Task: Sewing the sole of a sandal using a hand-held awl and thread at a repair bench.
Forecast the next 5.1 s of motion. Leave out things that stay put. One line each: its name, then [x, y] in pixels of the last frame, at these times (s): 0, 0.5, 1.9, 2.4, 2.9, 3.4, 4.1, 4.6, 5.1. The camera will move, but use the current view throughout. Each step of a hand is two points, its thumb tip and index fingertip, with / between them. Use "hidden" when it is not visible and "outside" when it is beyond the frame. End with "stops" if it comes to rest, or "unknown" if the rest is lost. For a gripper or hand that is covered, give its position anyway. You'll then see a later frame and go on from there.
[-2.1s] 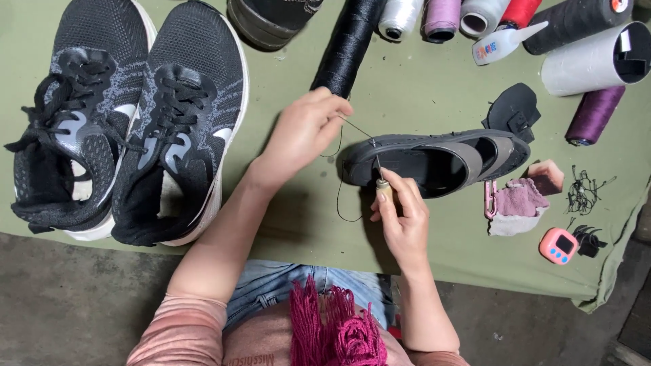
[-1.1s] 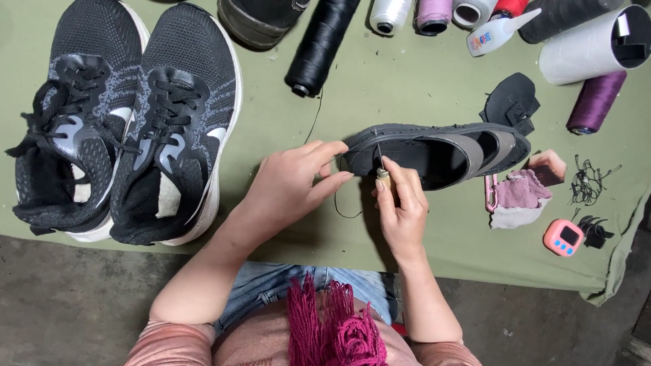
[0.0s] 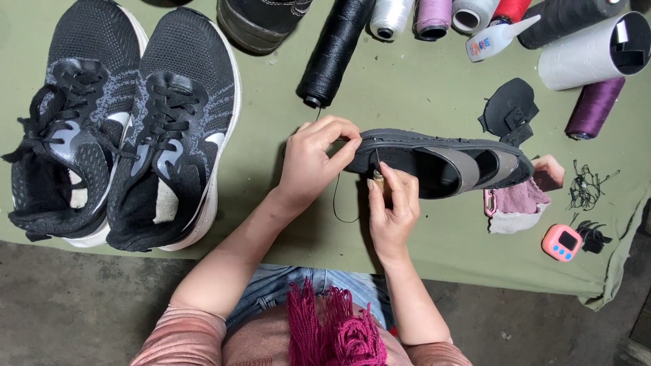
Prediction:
black sandal with grey straps: [439, 163] [444, 163] [452, 158] [453, 162] [454, 161] [453, 162] [445, 146] stops
awl with wooden handle: [379, 181] [382, 181] [389, 176] [392, 182] [391, 183] [389, 186] [395, 206] [495, 213] [481, 216]
black sewing thread: [346, 140] [308, 137] [308, 137] [308, 137] [318, 122] [319, 123] [317, 136] [315, 135] [345, 152]
left hand: [356, 140]/[359, 140] [366, 152]/[372, 135] [370, 143]/[373, 111] [373, 142]/[374, 111] [370, 150]/[374, 130] [374, 156]/[374, 133] [375, 154]/[376, 132] [374, 159]/[368, 143] [355, 138]/[367, 135]
right hand: [373, 181]/[385, 164] [374, 177]/[387, 163] [380, 175]/[393, 162] [390, 183]/[400, 168] [380, 183]/[387, 166] [380, 181]/[376, 175] [395, 188]/[378, 179] [489, 212]/[497, 204] [375, 184]/[393, 157]

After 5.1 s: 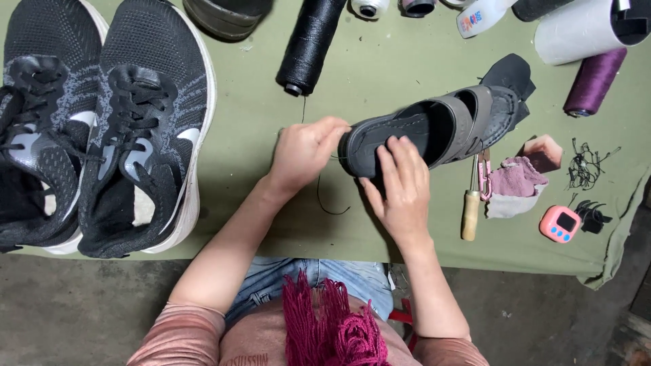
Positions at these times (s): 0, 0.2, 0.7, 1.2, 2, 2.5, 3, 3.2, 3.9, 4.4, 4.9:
awl with wooden handle: [471, 205] [471, 205] [481, 205] [400, 188] [399, 176] [391, 164] [382, 150] [386, 154] [389, 158] [385, 167] [380, 169]
black sewing thread: [331, 142] [325, 111] [322, 115] [308, 119] [308, 119] [308, 119] [308, 119] [308, 119] [333, 123] [347, 117] [352, 110]
left hand: [340, 128]/[352, 124] [306, 110]/[316, 110] [345, 137]/[332, 125] [362, 157]/[348, 140] [361, 152]/[348, 137] [360, 148]/[351, 134] [359, 145]/[350, 133] [360, 150]/[347, 133] [335, 131]/[336, 122] [349, 118]/[352, 118] [360, 110]/[362, 110]
right hand: [362, 175]/[380, 147] [364, 171]/[376, 149] [475, 210]/[488, 203] [402, 200]/[406, 179] [403, 187]/[405, 167] [398, 177]/[394, 160] [387, 161]/[385, 142] [391, 165]/[390, 144] [392, 169]/[396, 145] [395, 177]/[389, 160] [383, 180]/[384, 158]

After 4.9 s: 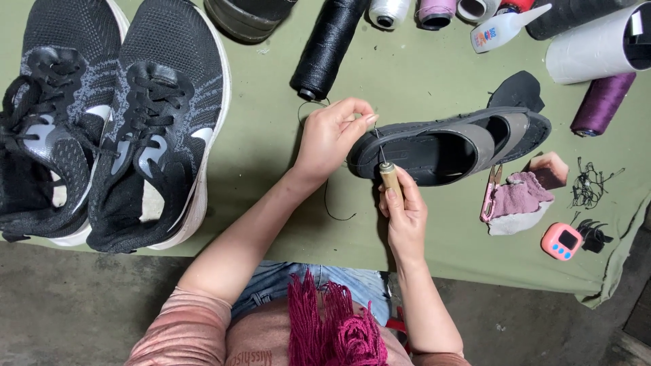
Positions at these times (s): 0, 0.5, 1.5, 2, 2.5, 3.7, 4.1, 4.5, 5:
black sandal with grey straps: [450, 146] [450, 147] [461, 168] [465, 171] [468, 155] [452, 131] [452, 131] [460, 136] [464, 137]
awl with wooden handle: [390, 178] [393, 175] [396, 201] [397, 207] [391, 216] [407, 161] stops
black sewing thread: [366, 118] [372, 124] [356, 108] [362, 109] [340, 103] [335, 99] stops
left hand: [374, 118]/[375, 119] [380, 125]/[381, 124] [402, 141]/[401, 139] [399, 130]/[410, 107] [396, 100]/[402, 80] [372, 116]/[371, 105] [380, 132]/[374, 112] [385, 138]/[385, 121] [389, 131]/[388, 117]
right hand: [391, 188]/[392, 166] [393, 171]/[386, 169] [383, 175]/[387, 181] [391, 186]/[395, 189] [377, 192]/[387, 204] [398, 161]/[399, 141] [402, 162]/[400, 145] [407, 160]/[400, 146] [402, 156]/[394, 146]

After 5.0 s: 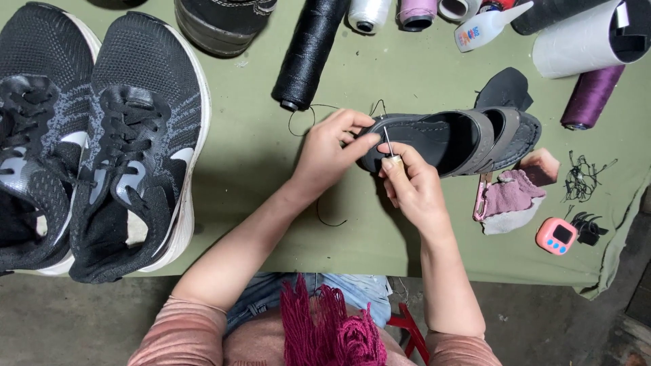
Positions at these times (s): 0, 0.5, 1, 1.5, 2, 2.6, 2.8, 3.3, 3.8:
black sandal with grey straps: [450, 141] [448, 144] [450, 151] [453, 159] [462, 161] [462, 159] [464, 162] [461, 169] [448, 153]
awl with wooden handle: [396, 167] [390, 171] [388, 174] [392, 183] [395, 184] [394, 182] [399, 184] [396, 204] [416, 227]
black sewing thread: [319, 107] [374, 108] [370, 119] [369, 121] [324, 116] [324, 116] [324, 116] [325, 114] [387, 140]
left hand: [374, 138]/[372, 123] [367, 106]/[372, 108] [364, 118]/[370, 121] [369, 105]/[367, 92] [376, 142]/[390, 121] [375, 136]/[389, 113] [377, 137]/[383, 105] [385, 142]/[387, 109] [373, 137]/[375, 101]
right hand: [389, 161]/[381, 151] [392, 163]/[384, 150] [387, 162]/[385, 148] [387, 168]/[386, 155] [383, 166]/[386, 156] [383, 170]/[389, 159] [387, 171]/[394, 161] [389, 188]/[388, 175] [405, 210]/[397, 197]

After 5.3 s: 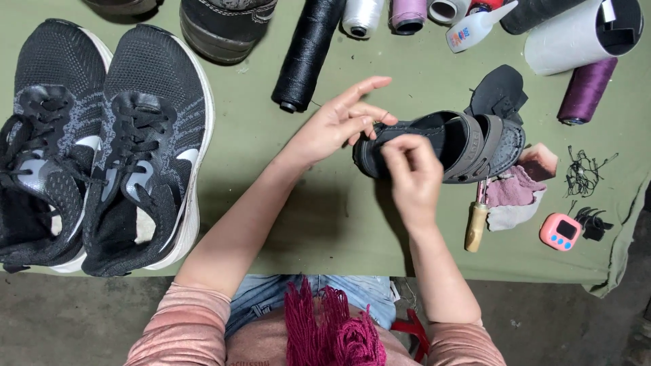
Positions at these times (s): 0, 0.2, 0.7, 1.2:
black sewing thread: [384, 130] [407, 123] [371, 138] [392, 143]
left hand: [369, 121]/[386, 78] [382, 143]/[403, 96] [349, 113]/[350, 90] [362, 141]/[366, 96]
right hand: [387, 147]/[388, 147] [428, 125]/[428, 124] [434, 141]/[428, 137] [462, 149]/[440, 155]

